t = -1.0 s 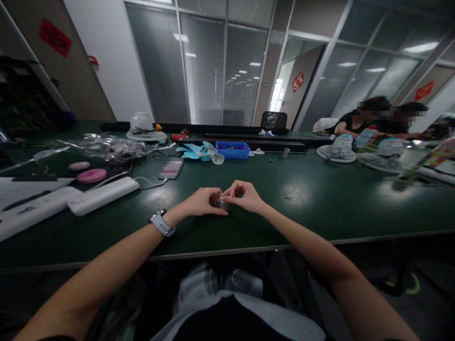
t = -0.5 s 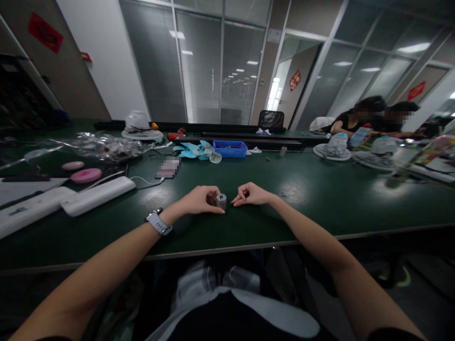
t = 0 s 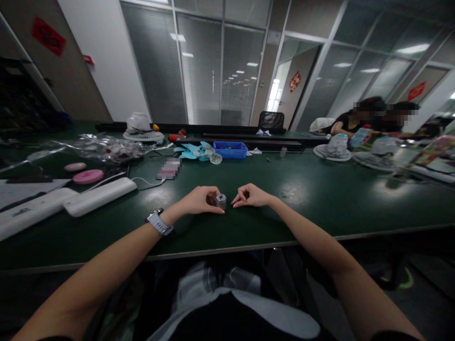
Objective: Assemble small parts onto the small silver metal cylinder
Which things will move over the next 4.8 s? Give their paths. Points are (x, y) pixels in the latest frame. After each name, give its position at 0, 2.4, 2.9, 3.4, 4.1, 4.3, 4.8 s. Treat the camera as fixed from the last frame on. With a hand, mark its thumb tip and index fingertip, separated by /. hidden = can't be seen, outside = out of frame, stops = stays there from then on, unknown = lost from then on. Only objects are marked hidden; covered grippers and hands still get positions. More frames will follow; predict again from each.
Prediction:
tiny metal part: (232, 204) (216, 195) (217, 194) (217, 196) (233, 196) (237, 205) (229, 200)
right hand: (236, 207)/(245, 200) (220, 197)/(231, 201) (219, 197)/(230, 199) (220, 199)/(228, 196) (238, 199)/(248, 194) (245, 206)/(254, 196) (245, 207)/(254, 195)

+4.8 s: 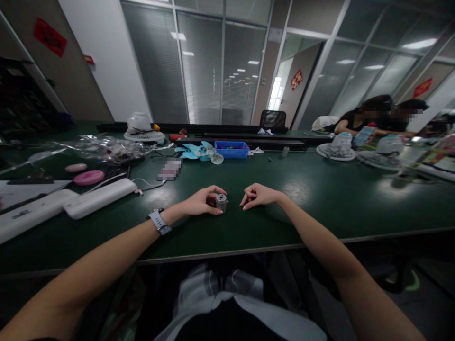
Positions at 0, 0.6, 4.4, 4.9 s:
tiny metal part: (231, 202) (219, 195) (220, 196) (235, 201)
right hand: (248, 209)/(256, 196) (222, 197)/(235, 196) (221, 196)/(219, 196) (240, 202)/(236, 201)

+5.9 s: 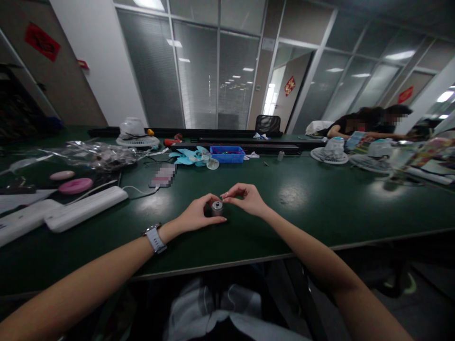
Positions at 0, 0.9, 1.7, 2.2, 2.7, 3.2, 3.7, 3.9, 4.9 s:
tiny metal part: (221, 198) (214, 203) hidden hidden (229, 204) (228, 212) (214, 203) (213, 202) (231, 208)
right hand: (225, 202)/(227, 196) (218, 204)/(216, 205) (219, 210)/(213, 202) (222, 206)/(220, 192) (233, 209)/(239, 204) (234, 215)/(244, 209) (217, 204)/(230, 206) (216, 204)/(229, 205) (236, 211)/(246, 204)

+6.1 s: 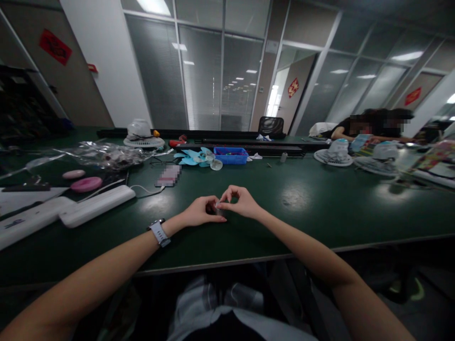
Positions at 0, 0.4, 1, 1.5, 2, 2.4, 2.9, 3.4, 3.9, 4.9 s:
tiny metal part: (218, 203) (218, 203) (221, 198) (224, 195) (223, 201) (219, 199) (227, 205) (233, 210) (218, 201) hidden
right hand: (219, 208)/(230, 202) (218, 207)/(229, 203) (242, 221)/(249, 210) (229, 198)/(243, 198) (224, 202)/(233, 197) (223, 202)/(233, 197) (243, 218)/(248, 209) (236, 212)/(232, 208) (219, 203)/(217, 200) (247, 231)/(242, 216)

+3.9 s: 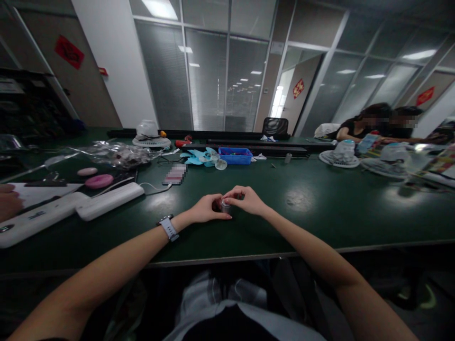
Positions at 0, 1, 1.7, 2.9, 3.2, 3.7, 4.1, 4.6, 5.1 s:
tiny metal part: (224, 199) hidden hidden (227, 194) (228, 197) (227, 196) (226, 196) (227, 196) (240, 205)
right hand: (225, 201)/(223, 198) (253, 227)/(248, 213) (264, 274)/(252, 267) (230, 196)/(226, 195) (231, 197)/(226, 196) (229, 196)/(224, 195) (229, 199)/(224, 194) (229, 200)/(229, 191) (247, 209)/(253, 204)

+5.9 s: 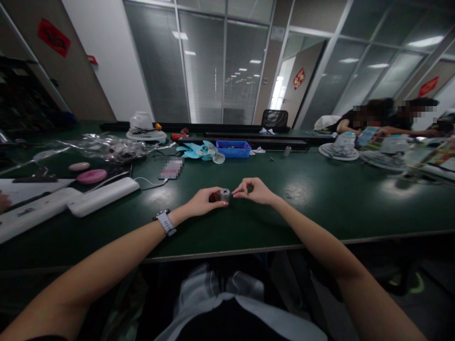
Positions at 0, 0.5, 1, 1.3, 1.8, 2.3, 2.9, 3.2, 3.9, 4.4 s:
tiny metal part: (232, 193) (223, 189) (225, 184) (229, 184) (235, 189) (236, 204) (222, 193) (223, 194) (235, 202) hidden
right hand: (236, 197)/(246, 193) (225, 190)/(235, 188) (227, 187)/(232, 186) (230, 187)/(237, 183) (238, 193)/(249, 188) (243, 207)/(252, 197) (224, 196)/(236, 193) (225, 195)/(237, 193) (241, 202)/(253, 196) (243, 207)/(253, 198)

